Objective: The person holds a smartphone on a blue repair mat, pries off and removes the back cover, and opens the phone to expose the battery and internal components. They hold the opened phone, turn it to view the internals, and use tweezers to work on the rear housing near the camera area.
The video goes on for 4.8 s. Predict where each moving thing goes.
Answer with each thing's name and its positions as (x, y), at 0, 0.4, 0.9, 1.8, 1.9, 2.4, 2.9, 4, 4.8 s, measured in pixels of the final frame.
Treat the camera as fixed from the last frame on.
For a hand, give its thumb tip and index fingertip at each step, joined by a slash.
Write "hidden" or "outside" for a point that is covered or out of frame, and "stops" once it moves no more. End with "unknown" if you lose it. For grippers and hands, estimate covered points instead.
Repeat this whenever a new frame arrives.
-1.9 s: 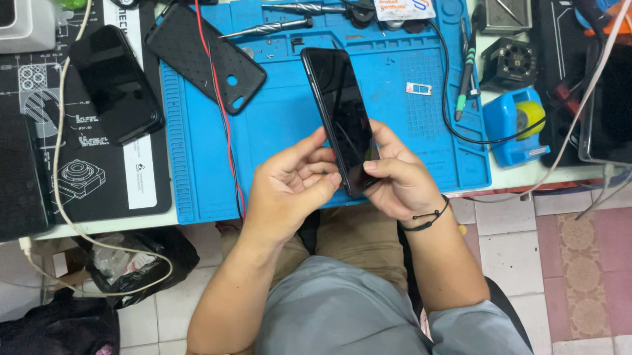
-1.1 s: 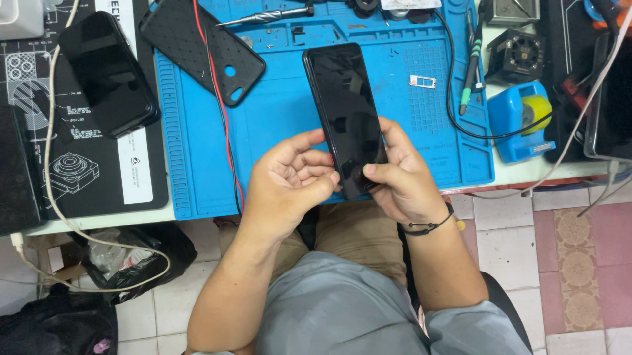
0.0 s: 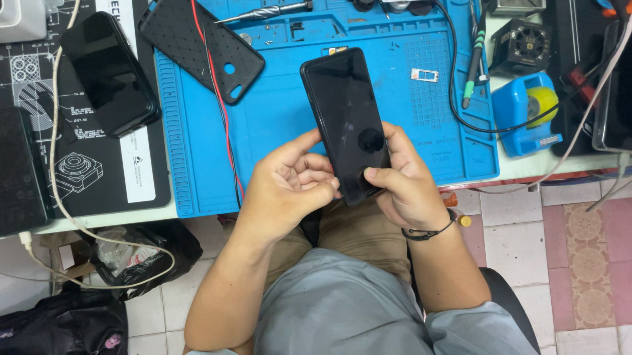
black smartphone: (347, 126) (344, 130) (334, 141) (331, 157) (331, 157) (342, 138) (348, 169) (367, 146) (330, 127)
left hand: (332, 186)/(326, 129) (329, 181)/(325, 140) (313, 184)/(270, 86) (279, 147)/(275, 115) (273, 143)/(274, 120) (282, 183)/(259, 100) (298, 195)/(300, 139) (329, 205)/(333, 177) (329, 198)/(319, 146)
right hand: (368, 172)/(363, 125) (365, 176)/(364, 126) (364, 188)/(358, 133) (370, 194)/(351, 145) (371, 195)/(351, 143) (384, 133)/(380, 104) (382, 140)/(370, 107) (380, 121)/(389, 84) (330, 214)/(359, 95)

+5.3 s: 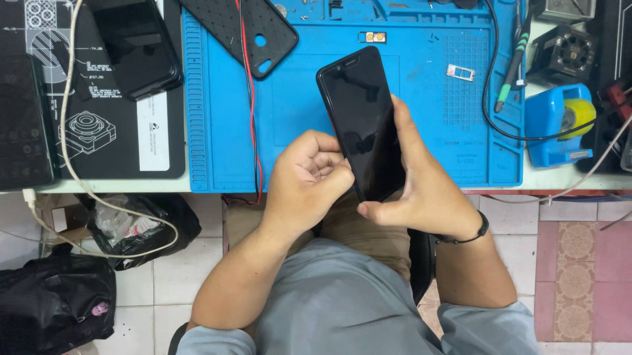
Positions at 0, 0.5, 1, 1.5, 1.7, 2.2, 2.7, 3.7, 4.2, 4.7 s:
black smartphone: (361, 124) (356, 138) (352, 143) (360, 118) (360, 115) (360, 114) (354, 116) (344, 127) (358, 105) (348, 105)
left hand: (353, 162)/(350, 145) (327, 141)/(315, 87) (301, 118)/(308, 104) (357, 194)/(341, 117) (358, 187)/(346, 117) (360, 182)/(347, 125) (346, 154)/(341, 126) (319, 144)/(297, 63) (363, 209)/(352, 116) (362, 202)/(340, 107)
right hand: (361, 209)/(394, 93) (368, 220)/(379, 109) (373, 222)/(376, 116) (370, 205)/(379, 97) (365, 205)/(383, 91) (365, 199)/(389, 83) (352, 200)/(385, 86) (351, 208)/(374, 100) (362, 173)/(363, 95) (357, 177)/(353, 106)

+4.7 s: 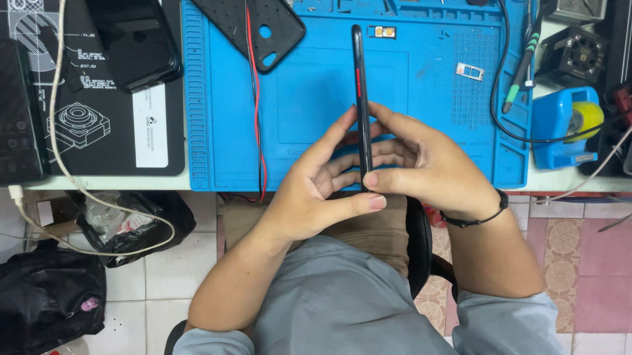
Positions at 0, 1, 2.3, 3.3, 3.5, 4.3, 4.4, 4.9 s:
black smartphone: (362, 106) (351, 132) (371, 138) (379, 138) (378, 142) (374, 123) (371, 125) (382, 126)
left hand: (376, 208)/(354, 109) (319, 106)/(317, 70) (317, 162)/(326, 82) (325, 160)/(339, 90) (325, 165)/(342, 90) (384, 138)/(342, 59) (376, 140)/(345, 70) (374, 144)/(342, 72)
right hand: (370, 182)/(365, 107) (365, 194)/(362, 114) (392, 190)/(381, 109) (407, 190)/(390, 106) (408, 187)/(391, 106) (391, 178)/(386, 106) (385, 178)/(379, 110) (391, 178)/(381, 111)

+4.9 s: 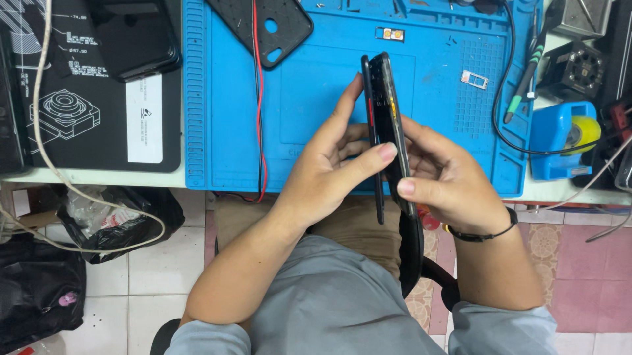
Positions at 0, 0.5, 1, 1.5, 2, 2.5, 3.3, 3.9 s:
black smartphone: (395, 134) (402, 148) (409, 154) (407, 163) (401, 155) (392, 146) (387, 139) (396, 141)
black phone back cover: (373, 138) (376, 155) (365, 151) (350, 140) (357, 140) (354, 139) (345, 129) (347, 130)
left hand: (388, 155)/(358, 77) (381, 184)/(364, 95) (355, 166)/(356, 93) (319, 151)/(357, 108) (330, 150)/(378, 115) (391, 186)/(362, 109) (400, 182)/(357, 101) (410, 193)/(353, 107)
right hand: (402, 188)/(393, 119) (409, 219)/(407, 130) (419, 215)/(413, 133) (408, 230)/(417, 144) (394, 240)/(420, 145) (387, 201)/(399, 132) (418, 169)/(420, 146) (422, 160)/(433, 152)

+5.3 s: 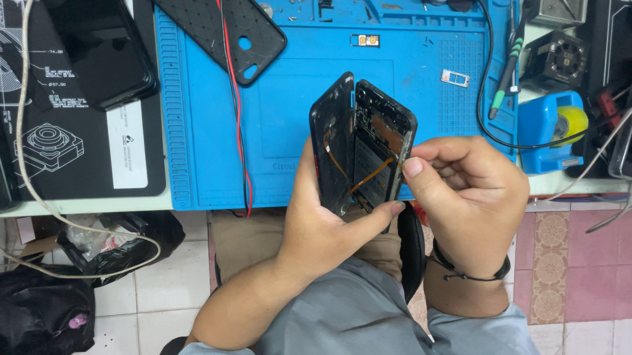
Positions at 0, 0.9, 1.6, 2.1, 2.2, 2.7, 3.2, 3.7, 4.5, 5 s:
black smartphone: (381, 153) (386, 145) (375, 155) (356, 157) (353, 159) (354, 158) (360, 160) (366, 164) (375, 162) (362, 146)
black phone back cover: (333, 146) (331, 145) (331, 156) (317, 164) (318, 169) (330, 167) hidden hidden hidden (369, 143)
left hand: (399, 210)/(346, 128) (393, 198)/(346, 119) (269, 170)/(320, 123) (276, 193)/(321, 135) (280, 192)/(326, 137) (291, 194)/(340, 135) (350, 184)/(351, 136) (347, 187)/(361, 146) (354, 159)/(369, 134) (402, 179)/(369, 127)
right hand: (412, 160)/(423, 153) (390, 203)/(382, 157) (375, 220)/(388, 153) (345, 220)/(390, 151) (343, 220)/(384, 151) (345, 222)/(385, 151) (345, 231)/(388, 154) (347, 228)/(402, 163) (386, 203)/(398, 150) (363, 215)/(384, 150)

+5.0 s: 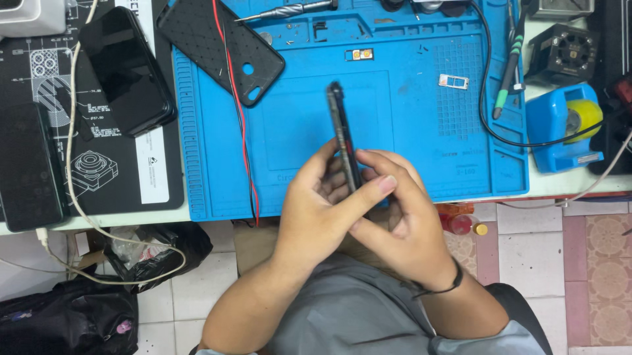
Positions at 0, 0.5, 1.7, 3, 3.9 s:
black smartphone: (345, 153) (337, 149) (330, 170) (330, 176) (335, 166)
black phone back cover: (351, 150) (362, 143) (405, 170) (399, 177) (356, 156)
left hand: (382, 183)/(355, 134) (355, 151)/(351, 114) (332, 198)/(345, 165) (322, 199)/(340, 169) (331, 173)/(361, 167)
right hand: (350, 220)/(365, 156) (372, 203)/(373, 142) (432, 243)/(416, 184) (428, 261)/(424, 181) (345, 231)/(370, 159)

